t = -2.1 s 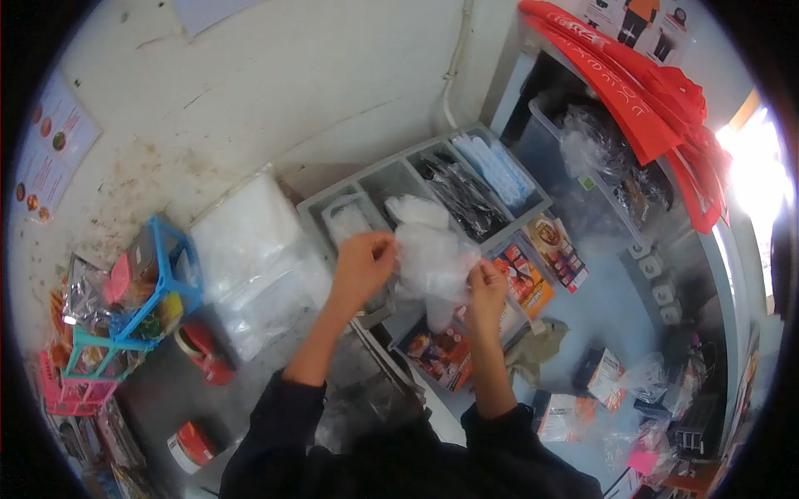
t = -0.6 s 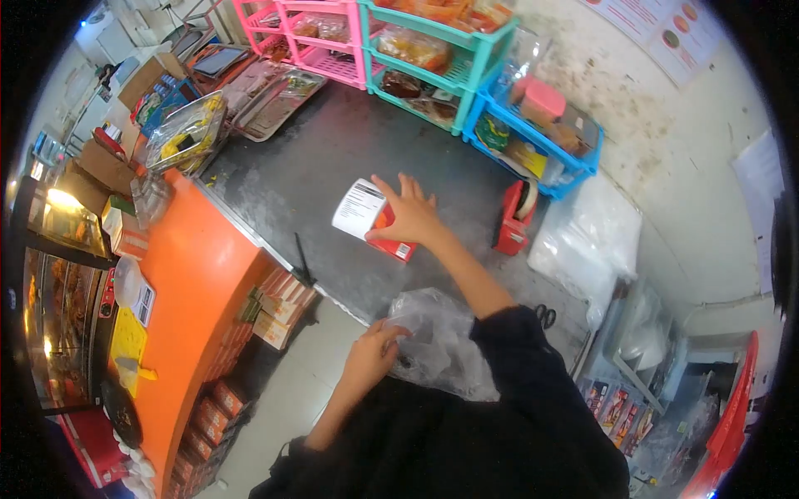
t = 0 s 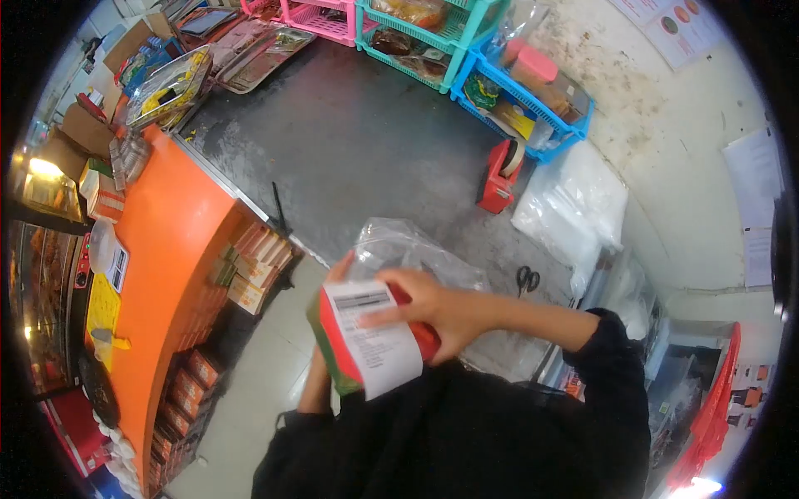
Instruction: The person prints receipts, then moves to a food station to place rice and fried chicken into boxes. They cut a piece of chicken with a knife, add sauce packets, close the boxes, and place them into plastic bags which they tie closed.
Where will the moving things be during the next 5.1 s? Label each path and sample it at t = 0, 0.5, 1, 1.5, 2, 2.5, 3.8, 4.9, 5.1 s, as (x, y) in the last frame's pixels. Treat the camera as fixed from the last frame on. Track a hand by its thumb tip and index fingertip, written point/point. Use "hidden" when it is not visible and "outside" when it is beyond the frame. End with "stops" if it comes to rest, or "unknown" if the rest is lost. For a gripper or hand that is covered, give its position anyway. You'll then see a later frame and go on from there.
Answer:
red food box with white receipt: (372, 334) (397, 287) (423, 272) (435, 281) (475, 309) (435, 305) (398, 209) (442, 284) (466, 287)
clear plastic carry bag: (409, 259) (406, 324) (409, 293) (440, 295) (506, 327) (466, 294) (406, 201) (449, 289) (483, 301)
bunch of spare clear plastic bags: (630, 299) (630, 299) (630, 299) (630, 299) (630, 299) (630, 299) (630, 299) (607, 310) (607, 310)
left hand: (364, 290)/(350, 258) (329, 362)/(344, 326) (371, 304)/(343, 285) (357, 305)/(368, 299) (377, 342)/(391, 275) (425, 303)/(433, 288) (413, 198)/(403, 179) (445, 276)/(448, 278) (480, 284)/(475, 281)
right hand: (419, 349)/(365, 316) (415, 320)/(394, 277) (409, 299)/(405, 252) (510, 322)/(504, 322) (554, 400)/(616, 366) (443, 320)/(454, 293) (412, 260)/(447, 214) (607, 307)/(607, 303) (611, 302)/(610, 300)

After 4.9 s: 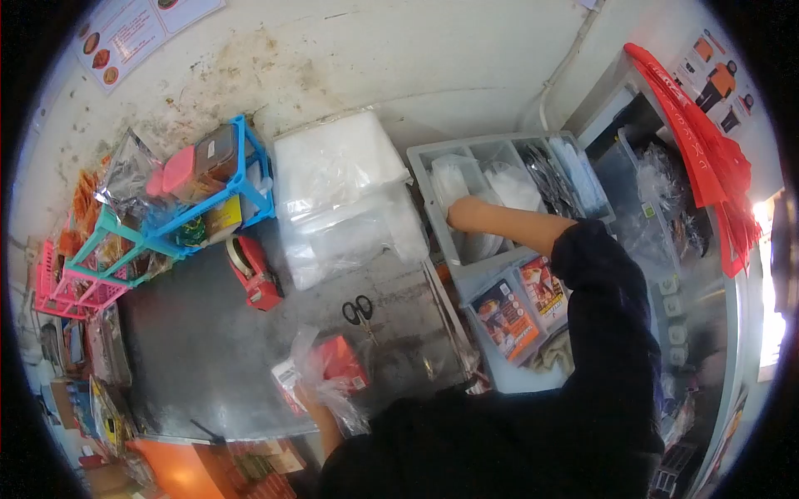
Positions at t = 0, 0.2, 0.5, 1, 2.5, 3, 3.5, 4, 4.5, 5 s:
clear plastic carry bag: (322, 378) (329, 379) (338, 380) (325, 382) (308, 373) (311, 362) (296, 372) (285, 369) (291, 368) (311, 378)
bunch of spare clear plastic bags: (472, 225) (472, 224) (476, 216) (463, 207) (464, 200) stops
left hand: (307, 376)/(313, 371) (307, 378)/(309, 374) (313, 379)/(308, 373) (306, 381)/(303, 372) (305, 376)/(311, 362) (305, 369)/(302, 348) (307, 365)/(305, 356) (309, 367)/(307, 357) (302, 359)/(304, 349) (309, 379)/(306, 364)
right hand: (467, 225)/(462, 221) (463, 217)/(462, 215) (461, 179)/(465, 179) (448, 164)/(448, 166) (328, 406)/(331, 406) (313, 395)/(317, 390) (325, 398)/(329, 393) (315, 389)/(316, 388) (316, 388)/(315, 386) (330, 382)/(338, 379)

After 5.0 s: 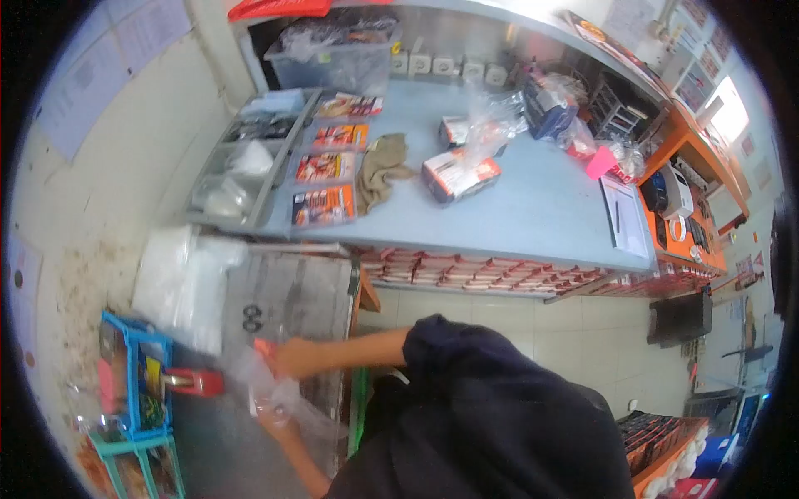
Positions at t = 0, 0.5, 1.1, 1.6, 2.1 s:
red food box with white receipt: (271, 378) (368, 295) (467, 208) hidden hidden
clear plastic carry bag: (275, 387) (362, 296) (455, 200) hidden hidden
bagged orange, white and black box: (459, 175) (464, 169) (474, 141) hidden hidden
left hand: (280, 392)/(265, 384) (290, 337)/(268, 333) (436, 186)/(427, 169) (540, 172)/(532, 152) (682, 232)/(678, 228)
right hand: (279, 371)/(285, 365) (448, 203)/(433, 173) (509, 160)/(504, 151) (600, 377)/(602, 376) (688, 296)/(688, 294)

